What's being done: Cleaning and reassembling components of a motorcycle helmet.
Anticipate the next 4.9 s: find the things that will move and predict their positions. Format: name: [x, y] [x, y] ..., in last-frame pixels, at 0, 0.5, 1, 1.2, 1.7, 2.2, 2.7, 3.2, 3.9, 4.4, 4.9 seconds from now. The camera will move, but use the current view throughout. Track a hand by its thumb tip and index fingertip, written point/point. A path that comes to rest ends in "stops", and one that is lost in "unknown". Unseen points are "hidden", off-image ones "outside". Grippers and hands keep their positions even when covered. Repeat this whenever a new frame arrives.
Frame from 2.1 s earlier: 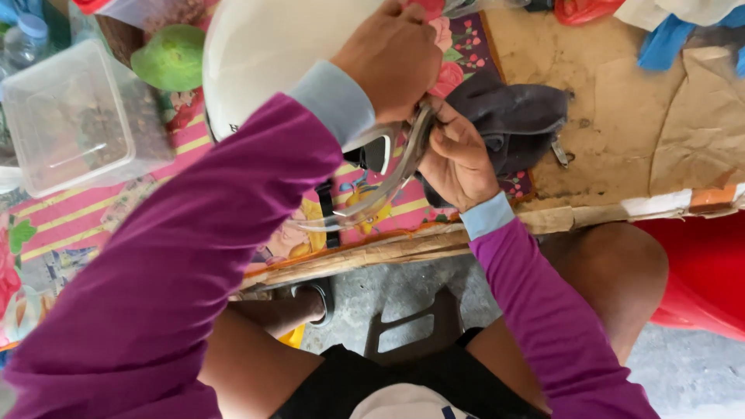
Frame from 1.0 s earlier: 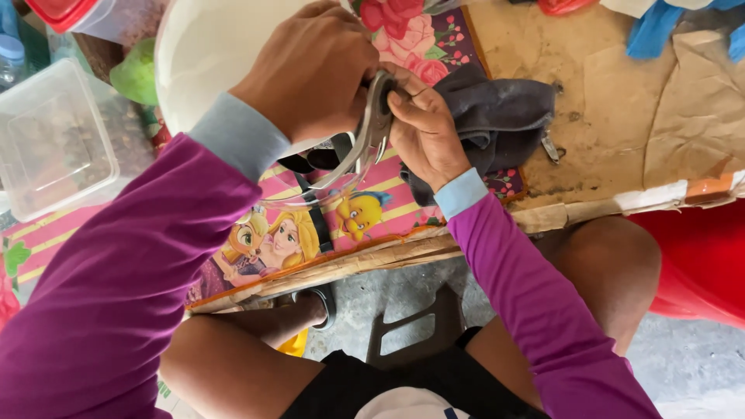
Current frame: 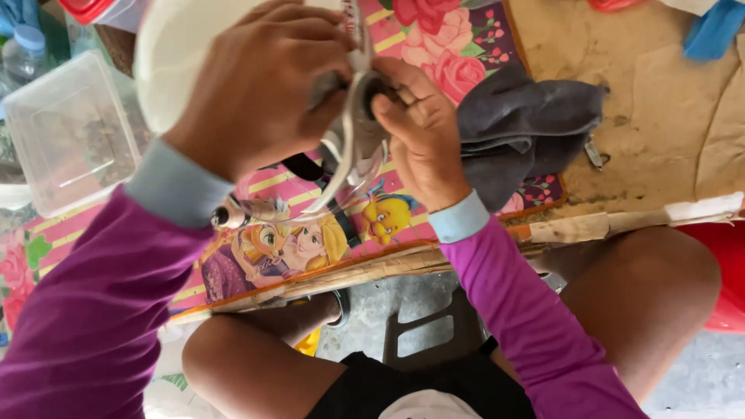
white motorcycle helmet: [244, 76] [210, 64] [159, 53] [155, 52] [150, 57] [184, 25] outside [331, 1] [391, 115] [364, 118] [398, 73]
clear visor with grey frame: [340, 175] [279, 149] [248, 117] [245, 116] [251, 106] [283, 115] [309, 147] [421, 267] [429, 296] [426, 252] [422, 220]
large black round screw cap: [375, 98] [279, 47] [215, 3] [210, 4] outside [292, 13] [326, 41] [462, 156] [453, 216] [439, 148] [435, 79]
left hand: [336, 95]/[340, 75] [225, 50]/[215, 27] [166, 15]/outside [147, 2]/outside outside [186, 78]/outside [194, 34]/outside [271, 136]/[160, 60] [352, 201]/[275, 154] [383, 210]/[283, 142] [417, 146]/[317, 37]
right hand: [380, 105]/[379, 63] [283, 48]/[281, 8] [209, 3]/outside [204, 12]/outside outside [292, 12]/outside [330, 39]/outside [470, 164]/[475, 77] [453, 220]/[452, 159] [440, 148]/[438, 91] [440, 71]/[434, 22]

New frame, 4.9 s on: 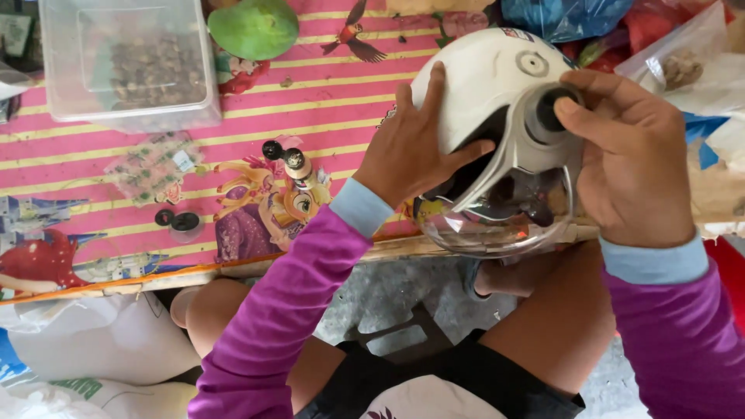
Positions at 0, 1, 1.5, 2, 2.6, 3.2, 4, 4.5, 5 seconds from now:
white motorcycle helmet: [495, 105] [491, 101] [506, 125] [487, 119] [492, 116] [469, 127] [548, 143] [530, 136] [546, 143]
clear visor with grey frame: [506, 198] [518, 189] [545, 226] [525, 213] [526, 214] [506, 220] [560, 239] [529, 263] [495, 218]
large black round screw cap: [556, 109] [535, 95] [603, 155] [567, 134] [576, 126] [532, 145] [603, 172] [556, 202] [558, 137]
small black round washer: [400, 136] [400, 136] [400, 136] [392, 131] [381, 124] hidden hidden hidden hidden
left hand: [492, 154]/[434, 63] [416, 131]/[415, 79] [383, 156]/[384, 125] [397, 149]/[398, 138] [397, 112]/[385, 108] [446, 143]/[456, 127] [375, 137]/[384, 126] [458, 78]/[490, 67] [486, 101]/[526, 86]
right hand: [568, 105]/[567, 81] [538, 103]/[517, 78] [605, 158]/[589, 134] [569, 132]/[557, 117] [580, 116]/[565, 104] [534, 129]/[527, 120] [606, 173]/[587, 157] [562, 198]/[542, 181] [576, 132]/[554, 118]

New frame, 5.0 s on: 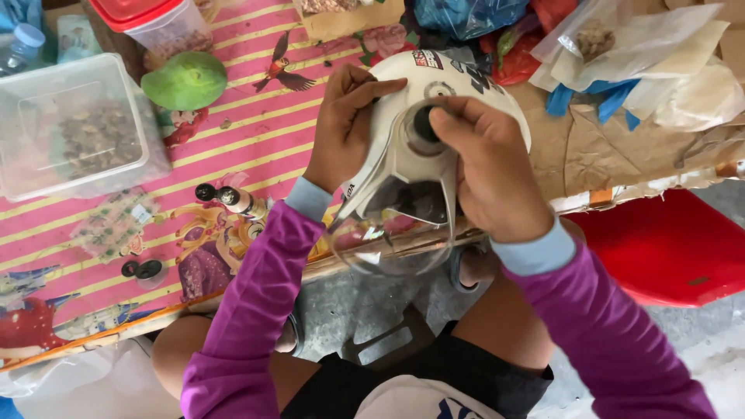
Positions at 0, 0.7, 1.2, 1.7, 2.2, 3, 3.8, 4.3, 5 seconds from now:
white motorcycle helmet: [433, 128] [430, 145] [429, 150] [428, 144] [426, 148] [423, 147] [425, 137] [414, 140] [413, 141]
clear visor with grey frame: [398, 204] [410, 181] [403, 183] [413, 190] stops
large black round screw cap: [430, 122] [428, 88] [444, 115] [445, 120] [444, 119] [439, 119] [433, 116] [426, 112] [433, 112]
small black round washer: hidden [366, 114] [393, 118] hidden hidden hidden hidden hidden hidden
left hand: [373, 104]/[398, 85] [360, 119]/[388, 97] [388, 121]/[399, 94] [415, 128]/[421, 112] [415, 133]/[420, 115] [414, 135]/[426, 119] [418, 188]/[418, 94] [415, 174]/[411, 95] [422, 168]/[412, 97]
right hand: [439, 114]/[425, 107] [430, 76]/[421, 67] [447, 111]/[436, 102] [453, 111]/[442, 96] [447, 111]/[440, 99] [442, 113]/[434, 98] [434, 114]/[432, 95] [435, 108]/[434, 94] [442, 122]/[435, 100]

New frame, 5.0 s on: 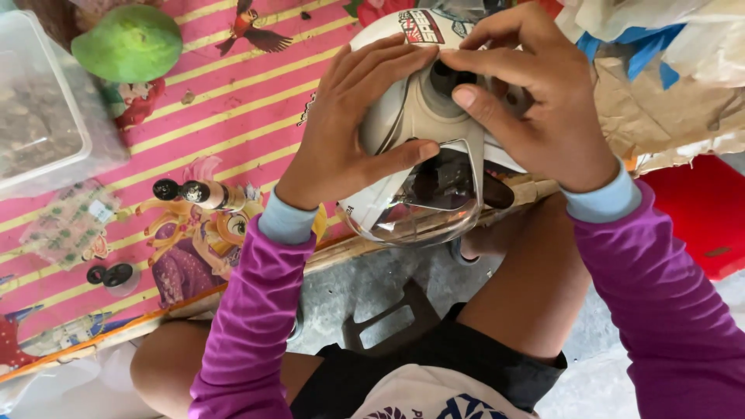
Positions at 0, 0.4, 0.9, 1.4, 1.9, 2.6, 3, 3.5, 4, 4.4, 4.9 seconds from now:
white motorcycle helmet: [425, 116] [429, 118] [433, 114] [429, 118] [425, 122] [432, 119] [433, 103] [433, 92] [432, 111] [437, 133] [438, 142]
clear visor with grey frame: [421, 175] [422, 174] [423, 172] [417, 175] [413, 181] [418, 177] [414, 166] [415, 165] [415, 177] [417, 183] [420, 190]
large black round screw cap: [452, 77] [452, 83] [448, 79] [441, 84] [446, 81] [445, 79] [443, 83] [440, 83] [439, 90] [445, 97] [453, 103]
left hand: [435, 150]/[424, 57] [435, 148]/[436, 49] [431, 144]/[431, 47] [432, 148]/[425, 52] [429, 148]/[422, 59] [427, 142]/[419, 50] [423, 152]/[420, 45] [421, 159]/[424, 54] [420, 165]/[422, 62] [423, 168]/[424, 70] [424, 169]/[422, 74]
right hand: [463, 90]/[456, 60] [453, 102]/[450, 68] [460, 97]/[449, 78] [447, 84]/[438, 64] [435, 99]/[475, 70] [456, 106]/[438, 54] [457, 114]/[440, 64] [431, 109]/[475, 82] [436, 124]/[454, 92] [474, 120]/[436, 91] [469, 114]/[451, 78]

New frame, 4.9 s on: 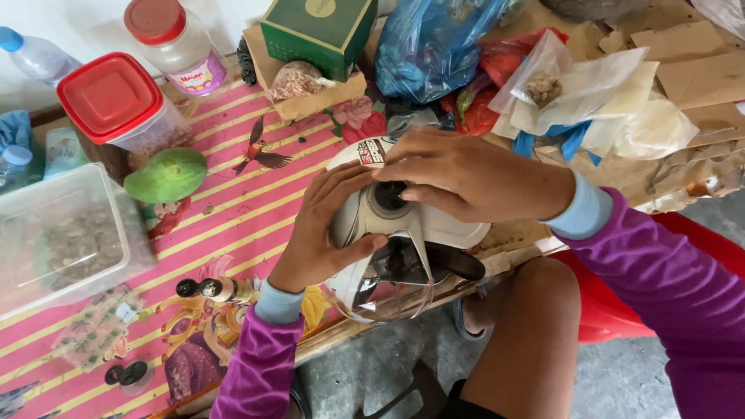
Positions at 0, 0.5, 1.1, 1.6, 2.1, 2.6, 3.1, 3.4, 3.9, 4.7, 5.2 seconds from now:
white motorcycle helmet: [393, 219] [393, 222] [390, 221] [387, 215] [384, 195] [383, 190] [385, 189] [390, 190] [392, 192] [392, 185] [393, 185]
large black round screw cap: [391, 193] [388, 198] [390, 196] [390, 185] [412, 193] [422, 195] [430, 179] [431, 175] [444, 156] [429, 247] [419, 306]
left hand: [386, 240]/[374, 174] [385, 242]/[375, 174] [385, 242]/[371, 175] [383, 243]/[372, 171] [383, 251]/[375, 179] [380, 258]/[377, 186] [377, 255]/[371, 186] [382, 256]/[376, 186] [381, 257]/[373, 186] [372, 252]/[363, 179] [374, 251]/[365, 180]
right hand: [402, 199]/[388, 177] [400, 219]/[375, 192] [406, 220]/[374, 176] [407, 209]/[371, 164] [430, 211]/[403, 172] [439, 207]/[415, 173] [444, 191]/[425, 158] [445, 178]/[423, 162] [459, 167]/[437, 147] [413, 310]/[404, 298] [420, 320]/[413, 271]

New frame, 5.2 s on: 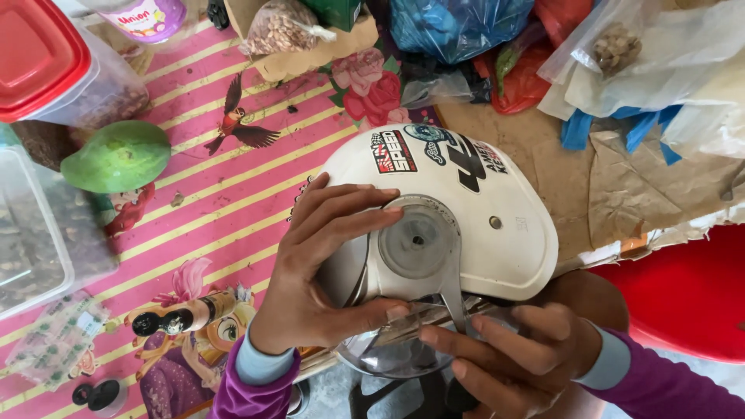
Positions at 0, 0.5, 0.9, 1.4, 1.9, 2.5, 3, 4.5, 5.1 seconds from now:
white motorcycle helmet: [433, 219] [433, 216] [432, 214] [433, 220] [432, 220] [429, 219] [431, 221] [412, 227] [428, 219]
clear visor with grey frame: [407, 308] [409, 305] [408, 302] [411, 299] [412, 299] [414, 299] [416, 302] [408, 306] [426, 302]
large black round screw cap: [463, 396] [470, 380] [472, 371] [475, 364] [567, 294] [528, 346] [587, 282] [526, 294] [480, 221]
left hand: [402, 310]/[394, 213] [407, 308]/[397, 208] [410, 302]/[396, 202] [404, 294]/[397, 200] [405, 295]/[394, 200] [407, 295]/[394, 199] [407, 307]/[393, 206] [404, 294]/[393, 197] [417, 309]/[408, 205]
right hand: [461, 408]/[456, 345] [460, 401]/[474, 340] [460, 382]/[484, 329] [456, 385]/[487, 322] [558, 301]/[539, 247] [518, 339]/[501, 308] [668, 305]/[547, 217] [492, 301]/[466, 265] [529, 269]/[469, 177]

